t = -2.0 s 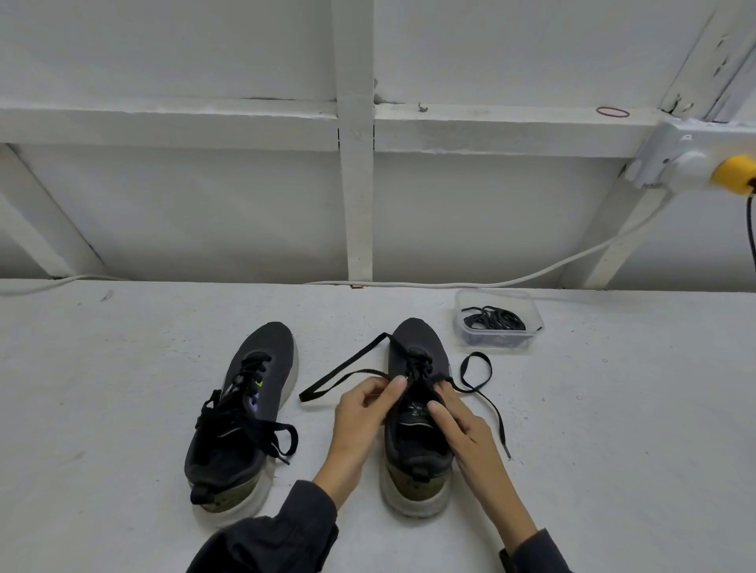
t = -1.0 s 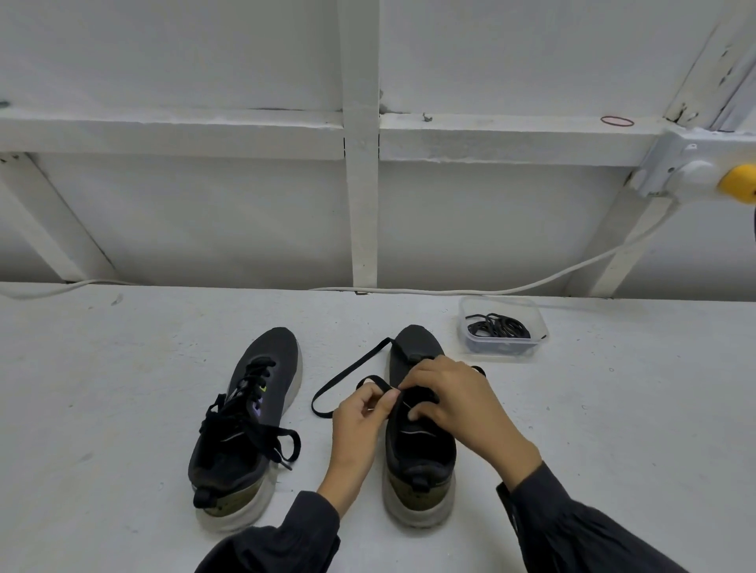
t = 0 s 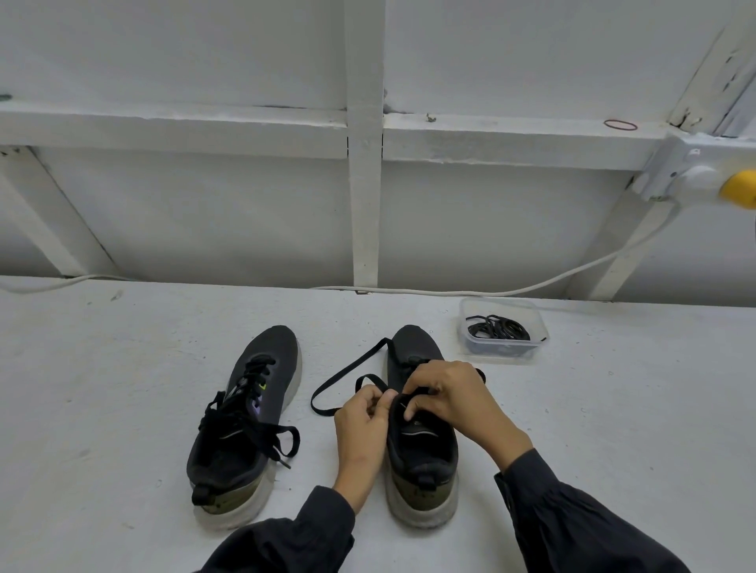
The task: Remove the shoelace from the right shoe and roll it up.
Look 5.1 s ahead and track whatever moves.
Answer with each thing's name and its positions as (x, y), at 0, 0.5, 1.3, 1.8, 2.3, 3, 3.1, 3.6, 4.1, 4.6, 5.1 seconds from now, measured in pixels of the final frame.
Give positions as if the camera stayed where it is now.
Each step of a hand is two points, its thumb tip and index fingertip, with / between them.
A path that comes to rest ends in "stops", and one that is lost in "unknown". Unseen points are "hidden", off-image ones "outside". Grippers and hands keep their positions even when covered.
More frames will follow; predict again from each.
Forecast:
black shoelace: (383, 383) (380, 383) (379, 384) (403, 355) (412, 370) (417, 369) (418, 369) (421, 370) (423, 369) (433, 370) (440, 359)
left hand: (391, 390)/(387, 410) (388, 390)/(396, 402) (384, 388)/(390, 408) (372, 378)/(378, 391) (407, 392)/(403, 376) (406, 402)/(405, 375) stops
right hand: (402, 411)/(406, 397) (399, 412)/(394, 391) (402, 407)/(393, 394) (421, 382)/(412, 362) (429, 397)/(431, 404) (436, 387)/(435, 392) (433, 397)/(433, 397) (441, 377)/(442, 385) (439, 370)/(440, 381) (458, 355)/(457, 364) (460, 350)/(464, 365)

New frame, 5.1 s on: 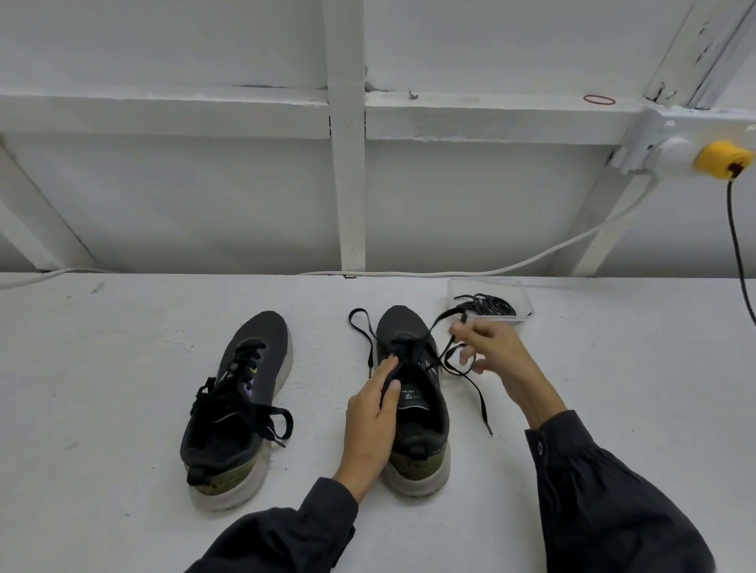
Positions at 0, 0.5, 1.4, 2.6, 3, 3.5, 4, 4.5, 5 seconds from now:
black shoelace: (430, 336) (445, 336) (429, 354) (449, 348) (442, 344) (444, 342) (445, 343) (445, 343) (453, 345)
left hand: (394, 381)/(394, 354) (394, 381)/(394, 355) (394, 380)/(394, 353) (393, 381)/(395, 354) (409, 381)/(409, 354) (422, 367)/(417, 361) (419, 374)/(415, 381) (423, 374)/(421, 368) (400, 368)/(402, 371)
right hand: (448, 326)/(453, 340) (470, 310)/(468, 323) (421, 364)/(442, 384) (476, 325)/(471, 328) (420, 364)/(423, 372) (427, 366)/(429, 373) (429, 360)/(429, 371) (437, 352)/(444, 368) (450, 356)/(456, 349)

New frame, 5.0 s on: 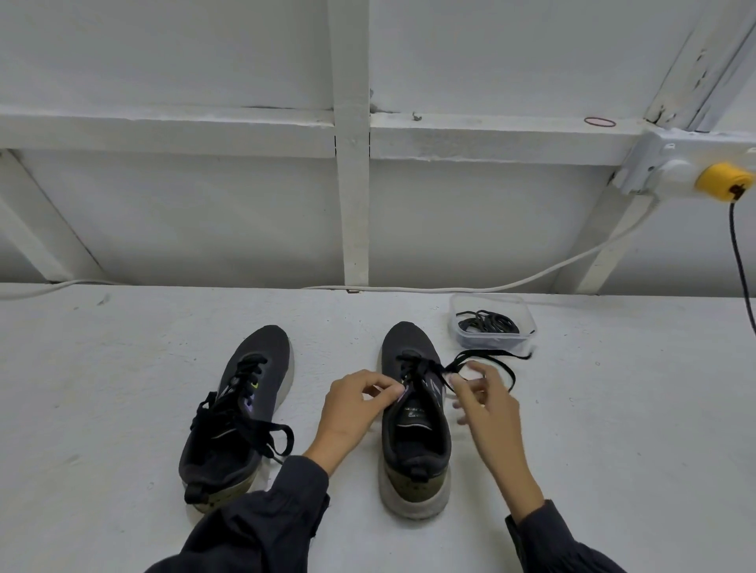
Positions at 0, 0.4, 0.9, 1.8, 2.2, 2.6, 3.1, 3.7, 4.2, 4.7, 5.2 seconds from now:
black shoelace: (455, 363) (457, 364) (455, 363) (451, 365) (447, 366) (446, 366) (446, 368) (435, 365) (435, 370) (429, 369) (420, 365)
left hand: (401, 386)/(403, 389) (404, 371)/(400, 375) (404, 379)/(398, 388) (403, 376)/(391, 392) (374, 349)/(376, 355) (397, 372)/(393, 385) (401, 375)/(393, 392) (384, 356)/(377, 374) (397, 367)/(388, 388) (397, 367)/(389, 384) (406, 376)/(398, 392)
right hand: (451, 375)/(458, 367) (418, 385)/(424, 365) (418, 386)/(426, 364) (419, 386)/(425, 364) (418, 387)/(422, 366) (419, 386)/(419, 366) (419, 386)/(422, 365) (420, 385)/(424, 364) (420, 387)/(409, 378) (420, 386)/(424, 367) (420, 385)/(422, 367)

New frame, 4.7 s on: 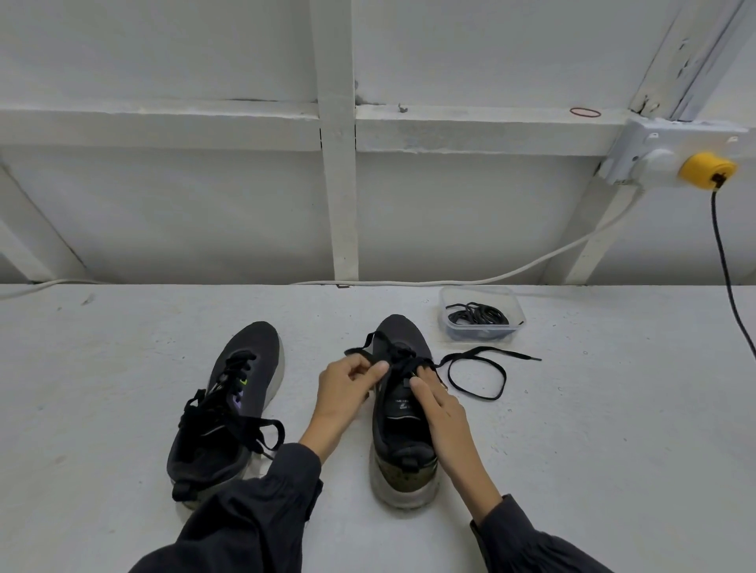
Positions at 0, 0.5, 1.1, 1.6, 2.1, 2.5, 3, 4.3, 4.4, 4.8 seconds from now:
black shoelace: (418, 362) (410, 358) (408, 359) (408, 360) (371, 347) (368, 349) (367, 348) (372, 337) (372, 337) (380, 328)
left hand: (387, 361)/(379, 378) (395, 369)/(388, 385) (388, 368)/(388, 378) (380, 364)/(383, 370) (371, 369)/(375, 382) (369, 370)/(371, 382) (369, 370)/(371, 384) (366, 369)/(368, 387) (365, 368)/(367, 386) (347, 362)/(354, 377)
right hand: (409, 379)/(414, 360) (410, 378)/(412, 360) (409, 378)/(410, 362) (400, 380)/(425, 363) (391, 377)/(377, 362) (386, 386)/(391, 374) (380, 392)/(377, 367) (393, 377)/(388, 371) stops

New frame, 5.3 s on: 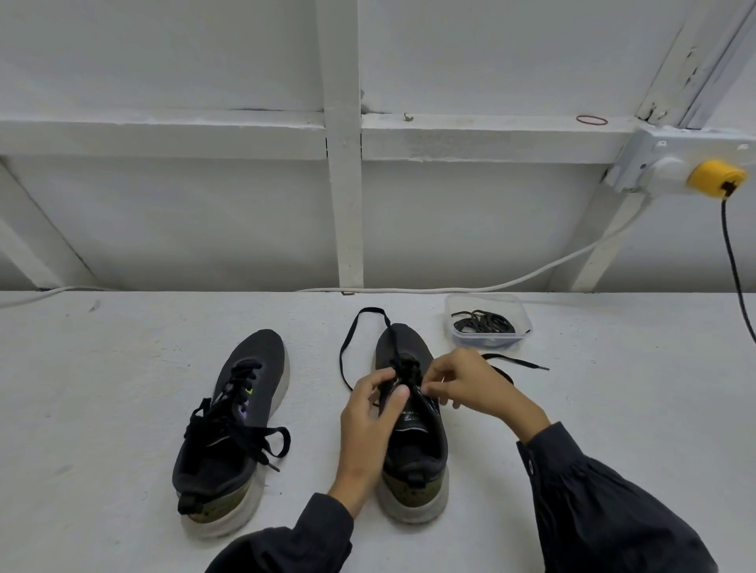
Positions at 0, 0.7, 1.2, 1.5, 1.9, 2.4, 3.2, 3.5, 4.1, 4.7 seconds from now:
black shoelace: (405, 366) (403, 363) (410, 362) (411, 362) (415, 362) (419, 359) (422, 358) (426, 356) stops
left hand: (403, 389)/(397, 373) (392, 391)/(394, 368) stops
right hand: (425, 389)/(424, 391) (415, 359)/(419, 362) (422, 373)/(425, 377) (418, 375)/(422, 380) (430, 351)/(431, 361) (433, 348)/(437, 357) (434, 344)/(447, 356) (417, 365)/(433, 378) (412, 377)/(428, 387) (417, 375)/(434, 383)

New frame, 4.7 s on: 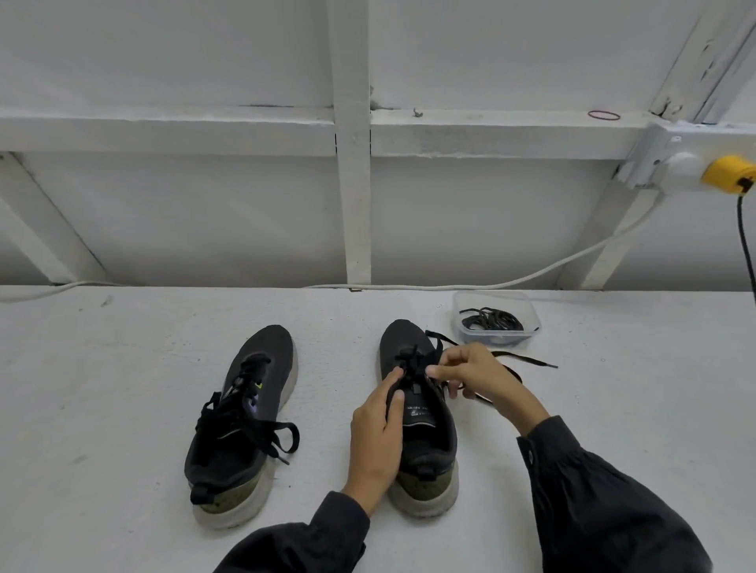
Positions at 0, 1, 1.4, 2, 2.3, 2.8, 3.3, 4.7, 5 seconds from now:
black shoelace: (438, 348) (451, 346) (452, 347) (454, 349) (453, 349) (454, 350) (457, 353) (464, 363) (463, 364)
left hand: (398, 389)/(399, 365) (403, 389)/(401, 362) (427, 376)/(426, 370) (425, 365)/(426, 367) (424, 365)/(424, 364) (427, 368)/(426, 363) (400, 362)/(409, 357) (392, 345)/(390, 356) (397, 360)/(393, 369)
right hand: (426, 372)/(442, 379) (439, 365)/(433, 372) (437, 370)/(430, 370) (435, 372)/(436, 378) (435, 371)/(438, 380) (439, 371)/(444, 379) (455, 359)/(453, 384) (421, 380)/(420, 363) (420, 381)/(423, 362)

